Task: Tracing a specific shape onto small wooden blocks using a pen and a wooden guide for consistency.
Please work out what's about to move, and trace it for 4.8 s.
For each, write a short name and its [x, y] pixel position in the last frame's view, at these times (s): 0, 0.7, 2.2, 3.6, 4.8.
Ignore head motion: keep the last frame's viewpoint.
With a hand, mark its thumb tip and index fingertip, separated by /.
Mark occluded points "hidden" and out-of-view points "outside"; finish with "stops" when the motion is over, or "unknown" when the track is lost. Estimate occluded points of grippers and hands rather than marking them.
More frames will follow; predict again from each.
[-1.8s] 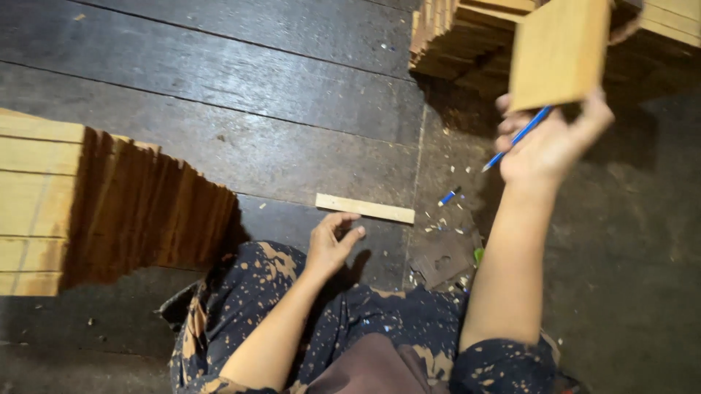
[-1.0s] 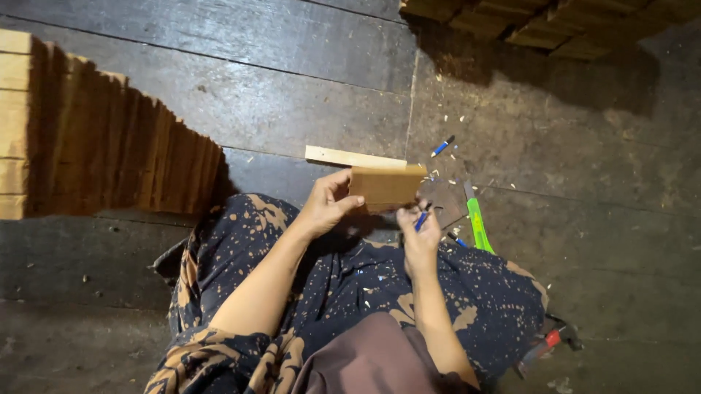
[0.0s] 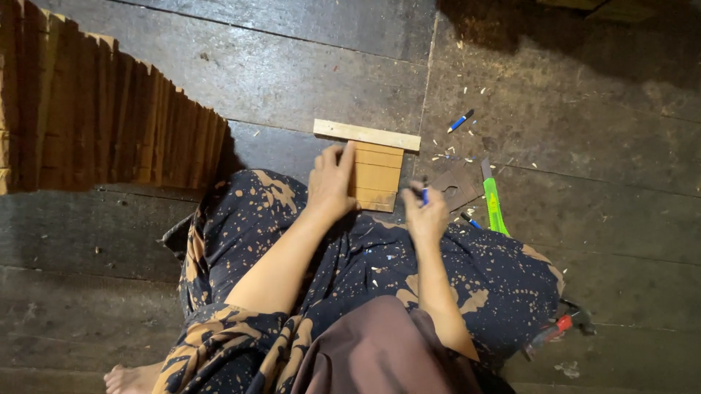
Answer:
long blue pen: [425, 194] [454, 189] [394, 194] [389, 193] [441, 201]
dark brown stencil with cutout: [453, 186] [449, 188] [363, 174] [361, 173] [368, 175]
left hand: [359, 209]/[351, 143] [361, 217]/[356, 154] [346, 180]/[348, 154] [346, 181]/[347, 157] [368, 206]/[368, 160]
right hand: [404, 194]/[412, 188] [426, 199]/[466, 187] [371, 210]/[392, 176] [369, 209]/[387, 177] [428, 189]/[432, 185]

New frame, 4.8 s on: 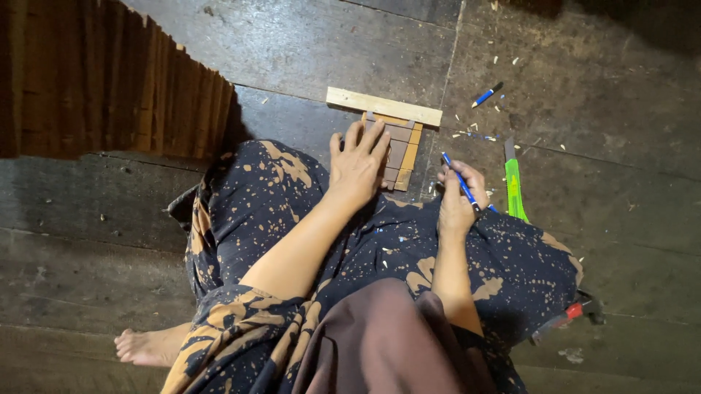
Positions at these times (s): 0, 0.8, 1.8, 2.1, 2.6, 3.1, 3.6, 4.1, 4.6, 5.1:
long blue pen: [461, 183] [433, 160] [431, 178] [411, 229] [369, 212] hidden hidden hidden [349, 233] [462, 192]
left hand: [383, 185]/[386, 135] [384, 184]/[385, 136] [384, 183]/[385, 135] [384, 182]/[385, 136] [385, 98]/[387, 96] [385, 110]/[405, 45] [386, 102]/[409, 43] [384, 106]/[405, 44] [376, 109]/[408, 44] [369, 160]/[382, 129]
right hand: [449, 169]/[453, 165] [418, 147]/[422, 138] [410, 158]/[405, 163] [392, 215]/[391, 210] [363, 189]/[360, 180] [367, 153]/[360, 150] [366, 190]/[364, 176] [361, 148]/[370, 122] [356, 222]/[353, 212] [444, 178]/[447, 168]

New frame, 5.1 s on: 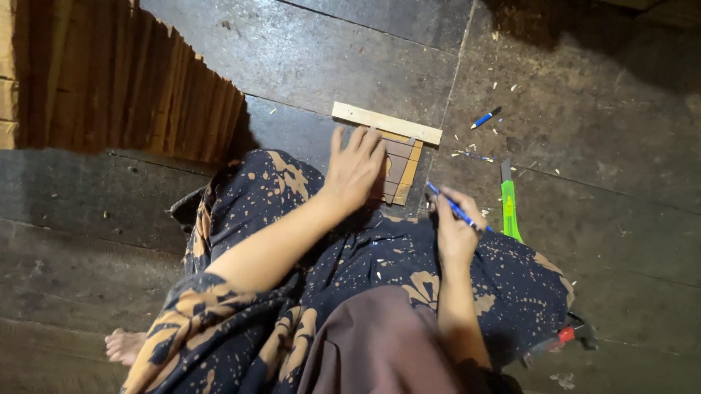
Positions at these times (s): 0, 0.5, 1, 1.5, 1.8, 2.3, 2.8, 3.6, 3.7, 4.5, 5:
long blue pen: [457, 210] [414, 154] [406, 143] [415, 131] [429, 130] [425, 144] [399, 191] [404, 188] [406, 186] [410, 172] [393, 205]
right hand: [440, 196]/[443, 186] [398, 144]/[402, 138] [389, 138]/[391, 130] [396, 133]/[396, 124] [412, 133]/[411, 124] [409, 142]/[406, 139] [391, 175]/[389, 173] [391, 173]/[390, 171] [392, 173]/[391, 170] [391, 173]/[391, 169] [385, 189]/[381, 180]

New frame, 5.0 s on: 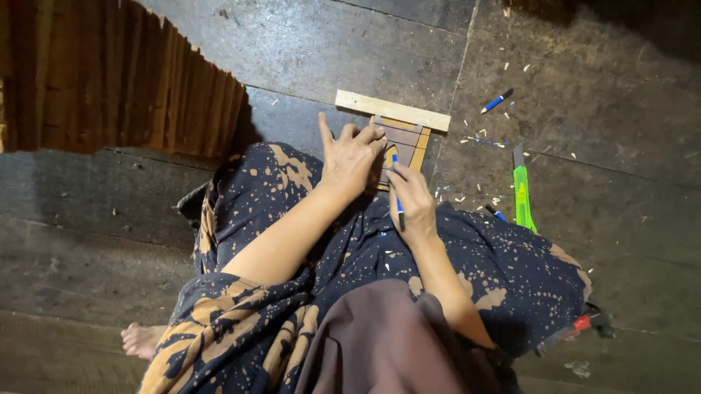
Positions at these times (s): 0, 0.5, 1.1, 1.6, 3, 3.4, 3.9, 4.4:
long blue pen: [399, 197] [395, 159] [393, 162] [393, 166] [404, 139] [438, 170] [407, 177] [413, 200]
left hand: [373, 174]/[382, 140] [375, 163]/[383, 142] [371, 156]/[383, 143] [364, 159]/[382, 143] [369, 180]/[381, 145] stops
right hand: [390, 181]/[386, 172] [383, 171]/[382, 167] [378, 170]/[376, 174] [377, 175]/[374, 180] [390, 151]/[388, 152] [420, 164]/[419, 154] [395, 159]/[393, 158] [397, 185]/[398, 182]

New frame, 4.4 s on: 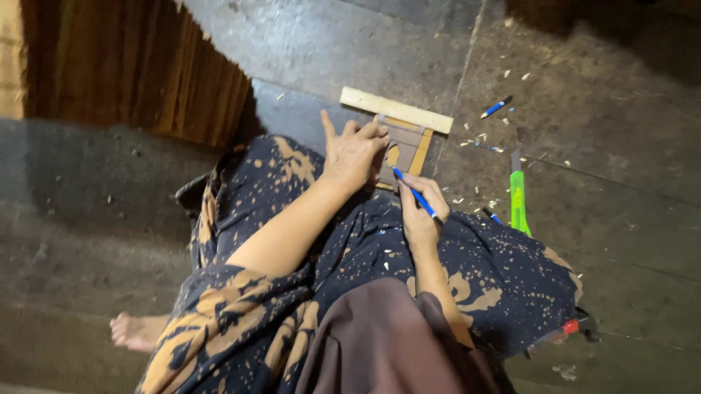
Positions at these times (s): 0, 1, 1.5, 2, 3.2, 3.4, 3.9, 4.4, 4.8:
long blue pen: [417, 196] [386, 223] [394, 224] [392, 191] [426, 187] [429, 189] [481, 226] [471, 239] [468, 238]
grooved wooden block: [396, 155] [396, 155] [396, 155] [396, 155] [402, 158] [399, 156] [401, 189] [415, 207] [413, 205]
dark brown stencil with cutout: [393, 154] [396, 153] [397, 152] [401, 154] [470, 173] stops
left hand: [371, 176]/[383, 143] [374, 176]/[386, 142] [374, 176]/[387, 141] [378, 157]/[382, 141] [379, 175]/[374, 144] [382, 173]/[372, 142] [365, 201]/[356, 155] [382, 221]/[380, 184] [379, 216]/[380, 182]
right hand: [402, 181]/[403, 178] [379, 207]/[372, 199] [393, 210]/[388, 203] [395, 194]/[402, 171] [416, 188]/[425, 175] [417, 185]/[424, 174] [491, 192]/[477, 190] [441, 219]/[452, 220] [431, 212]/[441, 213]

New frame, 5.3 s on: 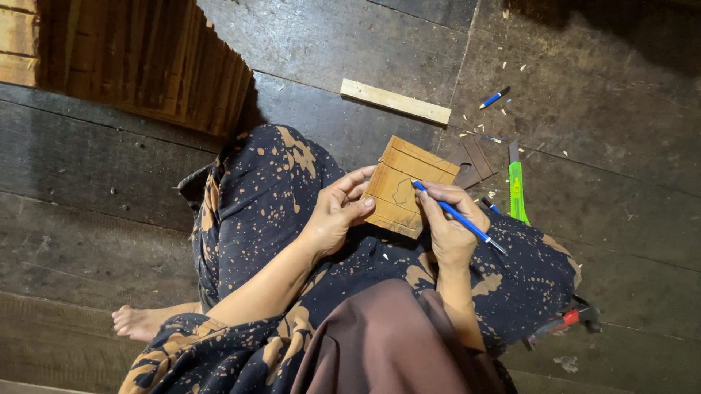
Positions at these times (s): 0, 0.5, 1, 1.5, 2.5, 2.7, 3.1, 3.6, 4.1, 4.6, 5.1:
long blue pen: [459, 217] [460, 216] [480, 210] [465, 202] [457, 199] [452, 200] [452, 196] [509, 110] outside outside [473, 169]
grooved wooden block: [409, 187] [407, 188] [382, 173] [309, 148] [162, 165] [168, 159] [184, 156] [179, 164] stops
grooved wooden block: hidden hidden hidden hidden hidden hidden hidden hidden outside outside [453, 114]
left hand: [375, 200]/[375, 166] [376, 201]/[376, 168] [337, 187]/[335, 149] [262, 163]/[251, 123] [200, 185]/[138, 157] [203, 190]/[148, 154] [214, 192]/[168, 149] [355, 157]/[333, 118] [375, 155]/[371, 136] [376, 152]/[371, 133] [382, 133]/[382, 125]
right hand: [421, 191]/[429, 193] [421, 192]/[431, 194] [467, 191]/[471, 191] [449, 188]/[447, 179] [445, 186]/[443, 179] [442, 186]/[440, 179] [439, 184]/[437, 178] [470, 105]/[481, 106] outside outside [457, 169]/[445, 148]

